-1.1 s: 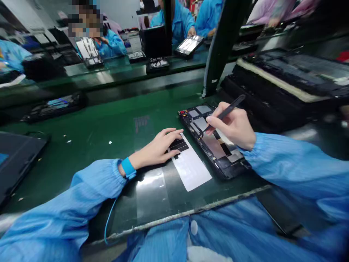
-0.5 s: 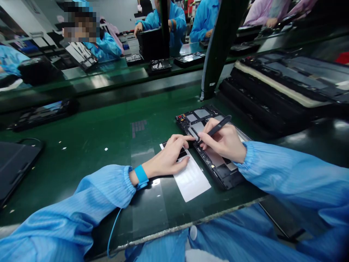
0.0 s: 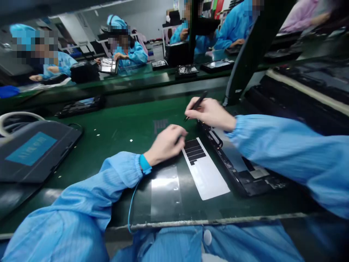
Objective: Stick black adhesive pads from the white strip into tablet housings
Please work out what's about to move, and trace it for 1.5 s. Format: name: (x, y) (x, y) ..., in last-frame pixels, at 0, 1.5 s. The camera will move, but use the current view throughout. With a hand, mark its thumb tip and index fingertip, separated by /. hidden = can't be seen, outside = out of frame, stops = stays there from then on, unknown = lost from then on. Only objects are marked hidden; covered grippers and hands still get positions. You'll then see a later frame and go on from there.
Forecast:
black tweezers: (196, 105) (227, 124)
left hand: (181, 137)/(186, 135) (191, 144)/(188, 141)
right hand: (185, 114)/(188, 114) (218, 128)/(225, 134)

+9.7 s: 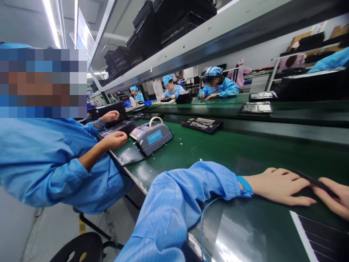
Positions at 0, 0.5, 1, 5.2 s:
left hand: (318, 205)/(309, 187) (316, 204)/(309, 188) (318, 204)/(310, 186) (303, 250)/(310, 240)

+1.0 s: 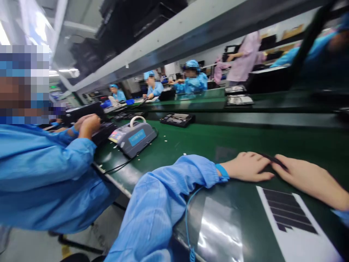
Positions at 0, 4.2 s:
left hand: (276, 177)/(270, 164) (267, 218)/(271, 208)
right hand: (274, 166)/(277, 168) outside

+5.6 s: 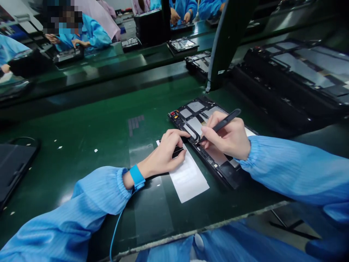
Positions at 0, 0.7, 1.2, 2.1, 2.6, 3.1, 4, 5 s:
black tweezers: (220, 125) (210, 113) (138, 106) (152, 83) (137, 105) (169, 89) (185, 116) (187, 110)
left hand: (183, 152)/(181, 151) (191, 162)/(193, 161) (137, 135)/(134, 122) (138, 133)/(136, 122) (139, 132)/(136, 122) (139, 129)/(137, 121) (186, 168)/(188, 167) (188, 166)/(193, 162)
right hand: (202, 130)/(211, 136) (197, 115)/(204, 118) (131, 108)/(135, 111) (140, 91)/(147, 94) (132, 108)/(137, 110) (159, 100)/(171, 104) (178, 119)/(185, 124) (180, 112)/(186, 117)

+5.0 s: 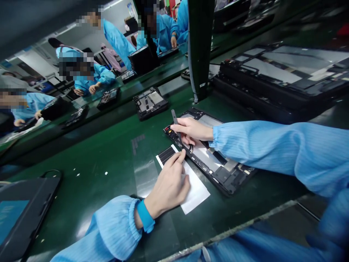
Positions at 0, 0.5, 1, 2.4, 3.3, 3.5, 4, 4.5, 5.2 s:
black tweezers: (177, 125) (191, 112) (204, 100) hidden (304, 116) (194, 153) (182, 160) (195, 138) (203, 137)
black tablet housing: (212, 151) (215, 151) (221, 144) (66, 146) stops
black tablet housing: (150, 103) (150, 103) (150, 103) (131, 113) (213, 150) stops
left hand: (187, 177)/(190, 172) (188, 152)/(181, 165) (187, 125)/(179, 132) (114, 114)/(122, 127) (178, 178)/(176, 166) (180, 183)/(176, 165) (182, 185)/(176, 165) (182, 186)/(175, 165) (181, 168)/(178, 163)
right hand: (171, 128)/(177, 131) (184, 110)/(195, 114) (197, 94)/(205, 101) (140, 101)/(143, 108) (252, 118)/(241, 137) (178, 162)/(184, 164) (173, 173)/(177, 167) (181, 148)/(193, 146) (189, 142)/(198, 147)

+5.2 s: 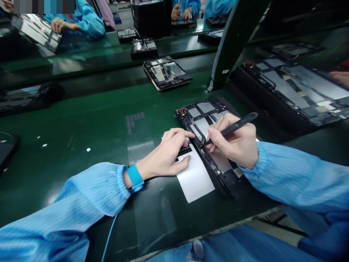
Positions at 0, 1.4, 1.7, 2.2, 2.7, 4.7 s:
black tweezers: (230, 129) (130, 107) (129, 108) (199, 118) (199, 114) (243, 107)
black tablet housing: (218, 144) (218, 144) (218, 144) (218, 144) (218, 144) (203, 117)
left hand: (188, 158)/(187, 152) (139, 140)/(127, 127) (140, 140)/(128, 127) (171, 156)/(171, 143) (188, 167)/(188, 164) (172, 76)/(161, 80)
right hand: (209, 132)/(219, 139) (120, 114)/(128, 116) (119, 115)/(127, 117) (190, 124)/(198, 128) (189, 116)/(195, 122) (238, 91)/(242, 106)

